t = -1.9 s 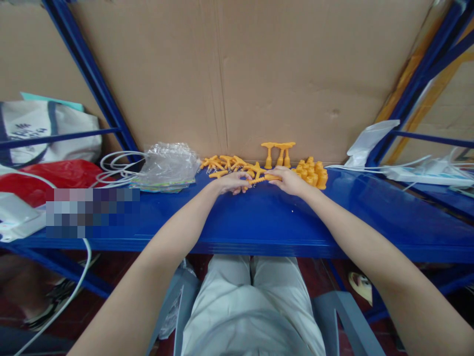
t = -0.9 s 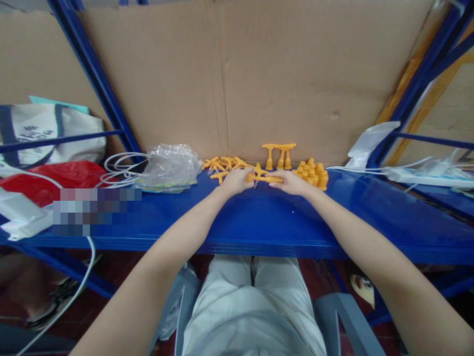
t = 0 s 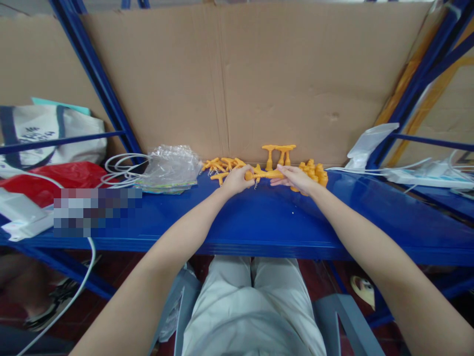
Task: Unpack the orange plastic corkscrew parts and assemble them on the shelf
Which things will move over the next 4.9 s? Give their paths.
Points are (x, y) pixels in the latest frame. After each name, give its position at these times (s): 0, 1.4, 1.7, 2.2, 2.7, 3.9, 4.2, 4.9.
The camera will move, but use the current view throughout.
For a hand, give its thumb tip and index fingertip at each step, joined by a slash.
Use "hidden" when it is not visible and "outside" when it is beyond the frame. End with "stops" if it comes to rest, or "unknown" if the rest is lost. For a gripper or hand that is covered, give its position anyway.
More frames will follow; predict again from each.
orange T-handle corkscrew: (251, 176) (250, 175) (250, 175) (250, 176) (254, 165) (272, 144) (274, 143) (267, 148)
orange plastic corkscrew sheath: (273, 174) (272, 174) (272, 175) (272, 176) (270, 172) (271, 161) (271, 161) (268, 165)
left hand: (251, 181)/(253, 174) (249, 179)/(251, 171) (249, 180)/(251, 172) (249, 179)/(252, 172) (251, 170)/(248, 157) (256, 183)/(251, 191) (261, 179)/(261, 172) (257, 184)/(253, 179)
right hand: (273, 166)/(273, 172) (273, 168)/(274, 179) (273, 169)/(272, 179) (267, 180)/(264, 171) (267, 177)/(267, 176) (269, 157)/(269, 159) (270, 158)/(270, 159) (264, 162)/(266, 164)

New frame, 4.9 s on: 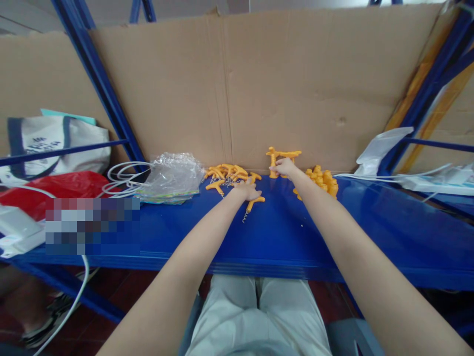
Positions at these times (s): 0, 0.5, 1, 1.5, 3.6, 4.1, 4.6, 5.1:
orange T-handle corkscrew: (272, 154) (262, 156) (258, 156) (261, 154) (268, 156) stops
orange plastic corkscrew sheath: (273, 172) (260, 172) (260, 171) (262, 169) (270, 171) stops
left hand: (262, 192)/(258, 186) (258, 191)/(256, 187) (258, 191)/(255, 188) (259, 191)/(256, 188) (258, 191)/(255, 186) (256, 190)/(255, 188) (258, 197)/(253, 196) (257, 205)/(254, 199)
right hand: (269, 168)/(270, 170) (259, 170)/(260, 170) (257, 165)/(259, 166) (260, 163)/(262, 164) (280, 177)/(278, 174) (286, 173)/(283, 171) (290, 180)/(290, 178) (287, 182)/(283, 179)

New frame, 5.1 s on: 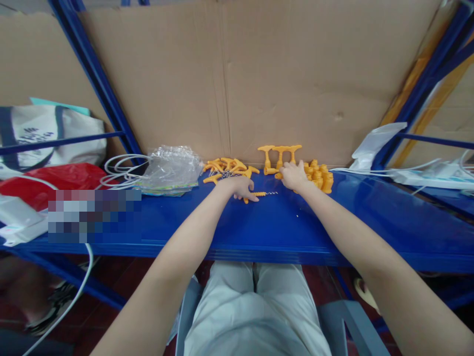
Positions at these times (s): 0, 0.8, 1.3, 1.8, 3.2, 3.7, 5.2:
orange T-handle corkscrew: (253, 196) (250, 182) (250, 178) (249, 177) (248, 177) (248, 177) (251, 179)
orange plastic corkscrew sheath: (279, 176) (273, 178) (267, 178) (267, 176) (266, 176) (266, 177) (266, 181)
left hand: (255, 198)/(251, 193) (247, 184)/(249, 180) (248, 182)/(250, 177) (247, 182)/(249, 175) (247, 181)/(248, 174) (247, 180)/(248, 174) (249, 183)/(253, 176)
right hand: (283, 176)/(280, 173) (275, 181)/(271, 175) (268, 182)/(261, 175) (272, 176)/(270, 172) (268, 175)/(268, 179) (269, 172)/(267, 176) (262, 183)/(260, 179)

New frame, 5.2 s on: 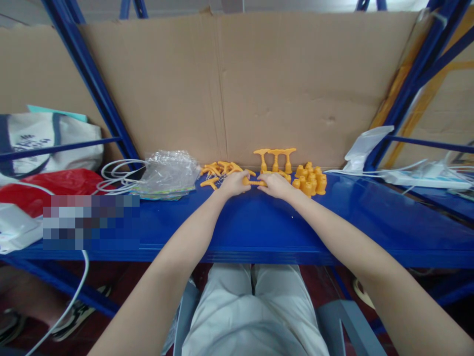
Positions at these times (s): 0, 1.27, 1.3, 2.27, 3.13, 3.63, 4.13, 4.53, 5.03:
orange T-handle corkscrew: (248, 182) (262, 171) (262, 171) hidden (253, 155) (256, 154) stops
orange plastic corkscrew sheath: (263, 184) (274, 184) (274, 184) hidden (253, 171) (256, 170) (258, 169) stops
orange T-handle corkscrew: hidden hidden hidden hidden hidden hidden (243, 187) (243, 187) (253, 185)
left hand: (246, 186)/(249, 179) (246, 185)/(248, 179) (246, 185)/(248, 179) (250, 182)/(256, 176) (249, 180)/(251, 180) (249, 180)/(252, 180) (247, 162)/(250, 157) (248, 156)/(249, 149) (250, 185)/(254, 183)
right hand: (259, 186)/(256, 182) (264, 177)/(267, 181) (263, 178)/(266, 181) unknown

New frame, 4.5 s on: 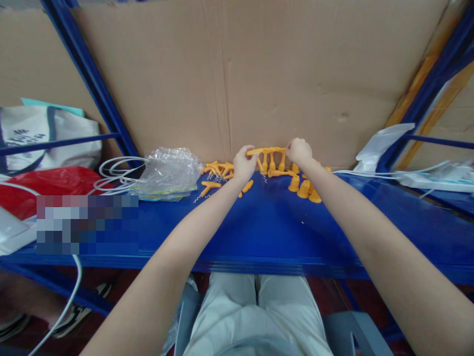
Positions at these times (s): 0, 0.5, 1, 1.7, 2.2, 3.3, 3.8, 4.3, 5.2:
orange T-handle corkscrew: (247, 187) (257, 185) (260, 191) (254, 180) (254, 181) (253, 180) (251, 179) stops
orange plastic corkscrew sheath: hidden (307, 171) (304, 171) (304, 148) (307, 152) hidden hidden hidden hidden
left hand: (254, 154)/(254, 147) (255, 185)/(259, 183) (255, 194)/(260, 191) (254, 184)/(253, 178) (253, 185)/(252, 180) (251, 183)/(252, 177) stops
right hand: (288, 149)/(287, 149) (310, 169)/(305, 166) (303, 174)/(303, 170) (304, 143)/(304, 141) (300, 158)/(304, 155) (296, 171)/(288, 169) (277, 180)/(271, 171) (275, 172)/(279, 177) (273, 181)/(278, 178)

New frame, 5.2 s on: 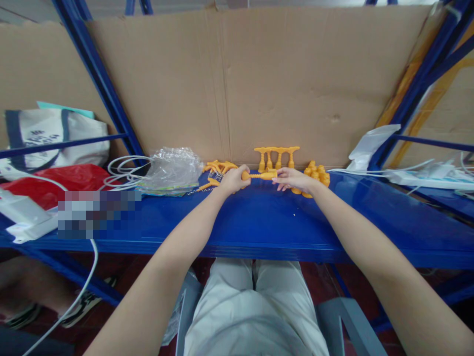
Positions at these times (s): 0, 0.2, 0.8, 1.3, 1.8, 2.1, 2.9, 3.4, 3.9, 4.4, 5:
orange T-handle corkscrew: (247, 176) (248, 175) (247, 175) (248, 174) (252, 177) (253, 175) (253, 177) (251, 177) (251, 176) (253, 179) (257, 178)
right hand: (269, 178)/(274, 176) (271, 179)/(275, 177) (271, 178)/(274, 177) (268, 170)/(275, 181) (279, 166)/(275, 175) (278, 164)/(276, 176) (276, 165)/(275, 176) (269, 169)/(272, 181) (273, 176)/(274, 173) (273, 180)/(273, 177) (275, 180)/(278, 178)

